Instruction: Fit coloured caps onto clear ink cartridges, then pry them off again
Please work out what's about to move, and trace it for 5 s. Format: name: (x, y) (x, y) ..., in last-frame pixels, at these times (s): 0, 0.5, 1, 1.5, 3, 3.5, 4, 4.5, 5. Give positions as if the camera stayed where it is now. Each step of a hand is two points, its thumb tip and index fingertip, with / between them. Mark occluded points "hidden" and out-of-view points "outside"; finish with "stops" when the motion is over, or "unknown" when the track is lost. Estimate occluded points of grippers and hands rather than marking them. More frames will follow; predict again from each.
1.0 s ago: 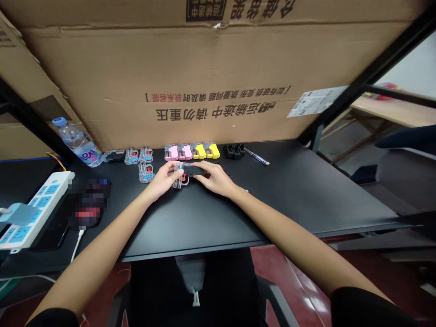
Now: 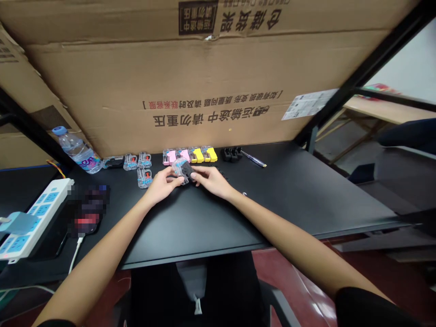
clear ink cartridge: (178, 170) (179, 172) (179, 170) (177, 170) (200, 149) stops
black cartridge cap: (187, 170) (187, 172) (187, 168) (185, 170) (207, 151) stops
clear ink cartridge: (144, 178) (144, 178) (144, 178) (144, 178) (149, 180) (160, 183) (175, 185) (173, 182) (173, 181)
left hand: (186, 179)/(183, 173) (185, 180)/(177, 161) (181, 174)/(169, 154) (184, 177)/(170, 156) (149, 162)/(152, 162) (162, 175)/(164, 175) (177, 179)/(178, 182) (174, 177)/(174, 179) (174, 177)/(174, 179)
right hand: (189, 176)/(183, 171) (189, 177)/(188, 161) (192, 172)/(194, 155) (188, 179)/(187, 163) (218, 146)/(217, 151) (217, 153)/(215, 157) (234, 156)/(223, 152) (220, 158)/(222, 157) (228, 152)/(225, 154)

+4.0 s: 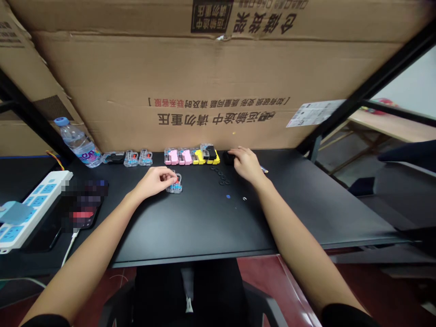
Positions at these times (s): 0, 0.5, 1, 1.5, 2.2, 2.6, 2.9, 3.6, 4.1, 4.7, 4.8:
clear ink cartridge: (174, 183) (173, 181) (173, 179) (174, 180) (164, 166) stops
black cartridge cap: (228, 159) (227, 159) (231, 157) (227, 160) (190, 176) (184, 183) stops
left hand: (177, 178)/(178, 181) (174, 175)/(174, 177) (174, 176)/(174, 177) (175, 176)/(174, 178) (177, 171)/(178, 164) (186, 197)/(185, 176) (185, 197)/(185, 177) (187, 196)/(186, 175) stops
right hand: (236, 159)/(225, 154) (221, 160)/(223, 159) (230, 154)/(227, 156) (223, 156)/(221, 160) (192, 171)/(195, 176) (198, 171)/(197, 174) (225, 165)/(225, 168) (205, 175)/(202, 176) (207, 175)/(202, 176) (189, 179)/(188, 178) (188, 179)/(187, 178)

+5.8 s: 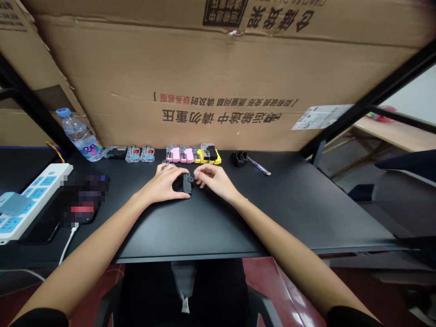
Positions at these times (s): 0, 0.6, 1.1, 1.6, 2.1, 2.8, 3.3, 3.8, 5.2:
left hand: (189, 196)/(190, 175) (185, 194)/(189, 175) (186, 195)/(188, 175) (188, 195)/(190, 174) (191, 188)/(193, 176) (187, 183)/(188, 174) (187, 181)/(185, 173) (188, 176)/(190, 171) (190, 196)/(191, 175)
right hand: (195, 172)/(196, 174) (217, 171)/(211, 170) (216, 169)/(211, 167) (204, 178)/(194, 176) (194, 185)/(189, 177) (197, 182)/(192, 179) (194, 187)/(191, 189) (191, 190)/(190, 192) (190, 186)/(194, 189)

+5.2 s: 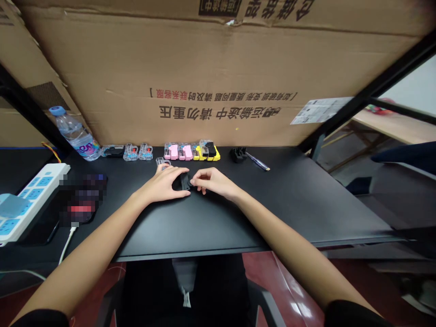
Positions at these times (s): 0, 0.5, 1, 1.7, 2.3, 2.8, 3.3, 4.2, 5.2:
clear ink cartridge: (162, 163) (162, 163) (162, 163) (168, 170) (173, 174) (176, 174) (181, 177) stops
black cartridge cap: (185, 182) (186, 183) (188, 179) (195, 180) (197, 178) (198, 180) (195, 181) (192, 180) (191, 179)
left hand: (189, 194)/(190, 172) (191, 194)/(192, 175) (188, 181)/(187, 168) (163, 164)/(168, 160) (180, 180)/(175, 164) (180, 186)/(181, 165) (184, 192)/(187, 169) (185, 188)/(188, 166) (186, 190)/(190, 168)
right hand: (189, 183)/(193, 186) (186, 186)/(193, 177) (189, 180)/(192, 180) (204, 179)/(188, 177) (195, 184)/(188, 172) (199, 169)/(195, 175) (195, 174)/(196, 179) (191, 177)/(189, 175) (191, 175)/(190, 173)

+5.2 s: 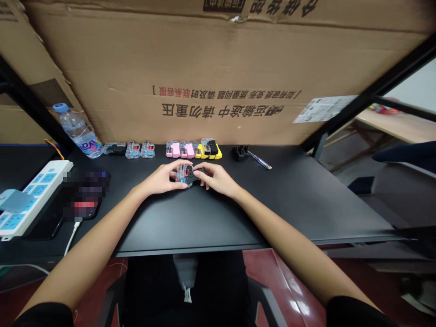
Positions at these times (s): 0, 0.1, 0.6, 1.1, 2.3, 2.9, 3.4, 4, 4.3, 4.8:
clear ink cartridge: (183, 174) (183, 173) (184, 175) (187, 182) (184, 172) (188, 183) (188, 182) (185, 175) (182, 189) (189, 159)
black cartridge cap: (193, 177) (192, 174) (194, 171) (194, 179) (194, 170) (196, 180) (196, 178) (196, 170) (191, 185) (200, 157)
left hand: (188, 187)/(192, 166) (188, 186)/(192, 164) (187, 166)/(184, 173) (191, 172)/(185, 181) (187, 165)/(178, 170) (192, 170)/(181, 178) (190, 166)/(183, 171) (186, 158)/(178, 167) (194, 173)/(189, 176) (183, 160)/(185, 156)
right hand: (193, 173)/(192, 171) (193, 172)/(192, 168) (194, 173)/(195, 161) (192, 173)/(193, 162) (196, 166)/(194, 170) (193, 170)/(194, 177) (196, 165)/(198, 173) (201, 160)/(201, 167) (189, 175)/(189, 180) (199, 162)/(196, 156)

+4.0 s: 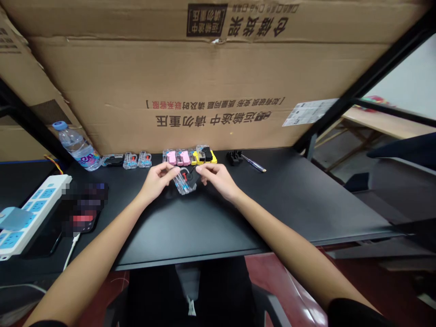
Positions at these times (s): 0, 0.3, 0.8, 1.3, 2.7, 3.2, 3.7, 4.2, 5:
clear ink cartridge: (182, 183) (179, 197) (185, 167) (188, 163) (184, 152) stops
black cartridge cap: (191, 178) (187, 193) (195, 165) (193, 165) (191, 155) stops
clear ink cartridge: (144, 160) (144, 160) (144, 160) (144, 160) (144, 159) (151, 165) (154, 167) (155, 168) (163, 174)
black cartridge cap: (232, 158) (232, 158) (232, 158) (232, 158) (232, 158) (232, 158) (232, 158) (232, 160) (201, 171)
left hand: (181, 167)/(175, 176) (190, 181)/(185, 183) (178, 168)/(181, 164) (185, 179)/(186, 170) (162, 174)/(160, 166) (157, 165)/(151, 158) (158, 168)/(152, 162) (160, 169)/(160, 167) (180, 180)/(180, 167)
right hand: (196, 167)/(197, 174) (185, 183)/(186, 187) (193, 170)/(191, 164) (193, 171)/(191, 166) (209, 159)/(207, 159) (207, 161)/(204, 161) (207, 160)/(204, 161) (228, 160)/(225, 158) (200, 168)/(200, 165)

